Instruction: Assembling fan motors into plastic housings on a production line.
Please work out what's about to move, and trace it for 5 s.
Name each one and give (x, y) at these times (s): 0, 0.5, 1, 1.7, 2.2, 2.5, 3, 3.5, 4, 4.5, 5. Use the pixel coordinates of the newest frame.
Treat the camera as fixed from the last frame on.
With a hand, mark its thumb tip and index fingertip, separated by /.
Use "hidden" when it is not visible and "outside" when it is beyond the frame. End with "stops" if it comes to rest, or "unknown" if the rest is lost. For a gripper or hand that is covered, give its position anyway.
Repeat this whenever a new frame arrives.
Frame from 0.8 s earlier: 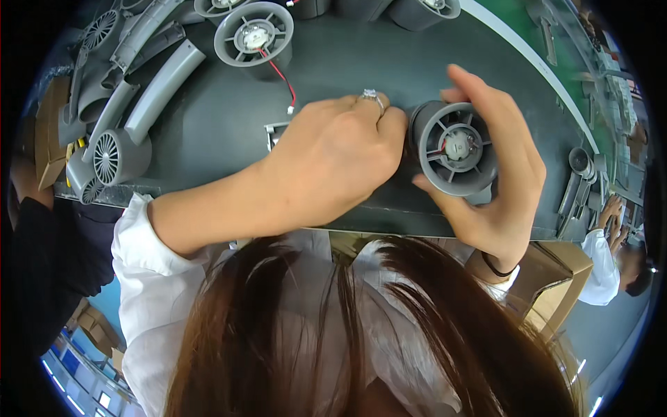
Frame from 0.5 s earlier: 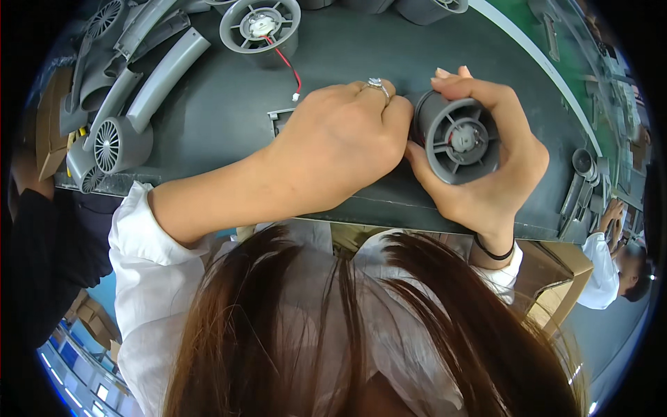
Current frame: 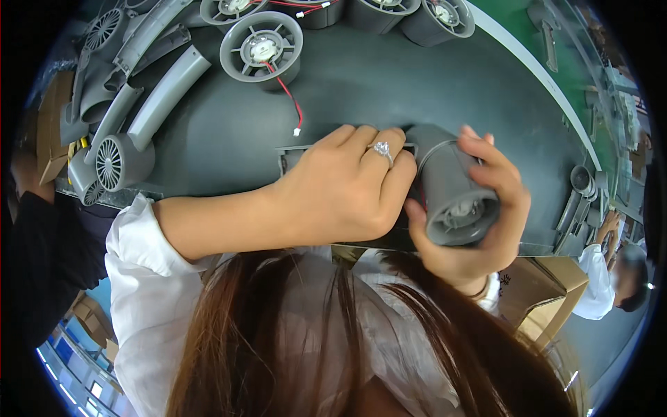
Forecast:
gray cylindrical fan motor unit: (457, 200) (455, 209) (455, 211) (465, 208) (458, 215) (462, 220) (461, 224) (459, 225) (454, 217) stops
gray plastic fan housing with handle: (419, 149) (426, 152) (421, 163) (426, 176) (428, 160) (429, 172) (428, 178) (419, 183) (421, 186) (419, 182) (431, 180)
left hand: (380, 181)/(389, 155) (387, 182)/(396, 161) (388, 192)/(398, 170) (390, 193)/(392, 179) (390, 191)/(395, 170) (391, 188)/(399, 175) (393, 206)/(397, 189) (375, 205)/(378, 194) (385, 216)/(393, 199) (393, 215)/(393, 206) (387, 219)/(395, 192)
right hand: (414, 200)/(464, 164) (411, 202)/(476, 183) (424, 190)/(482, 175) (431, 182)/(480, 171) (425, 212)/(476, 177) (432, 222)/(473, 186) (412, 218)/(476, 186) (412, 226)/(473, 184) (401, 227)/(459, 178) (393, 232)/(454, 173) (389, 238)/(458, 172)

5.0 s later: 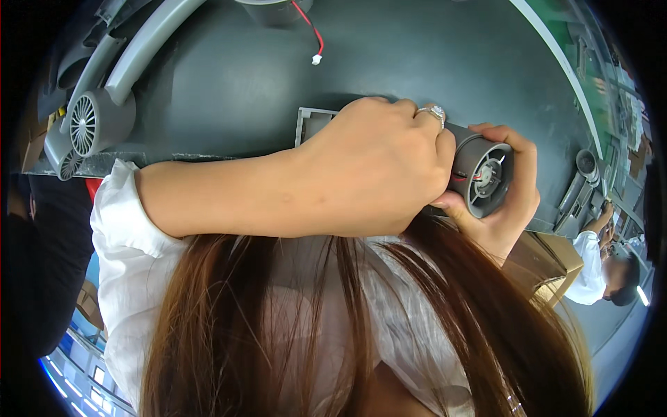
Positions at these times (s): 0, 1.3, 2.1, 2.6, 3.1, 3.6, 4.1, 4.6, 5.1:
gray cylindrical fan motor unit: (483, 175) (487, 151) (482, 162) (480, 172) (489, 206) (488, 166) (490, 165) (477, 157) (479, 158)
gray plastic fan housing with handle: (456, 138) (441, 162) (441, 150) (449, 125) (473, 151) (462, 134) (460, 134) (452, 132) (452, 135)
left hand: (406, 176)/(417, 147) (389, 146)/(385, 143) (389, 151)/(380, 147) (390, 152)/(409, 139) (392, 175)/(395, 164) (390, 168)/(412, 151) (406, 163)/(418, 143) (411, 146)/(407, 142) (415, 143)/(407, 140)
right hand: (413, 197)/(488, 132) (505, 206)/(510, 104) (456, 208)/(494, 108) (397, 241)/(521, 77) (418, 275)/(520, 103) (438, 173)/(489, 90) (457, 146)/(475, 110) (498, 117)/(474, 106) (500, 121)/(477, 109)

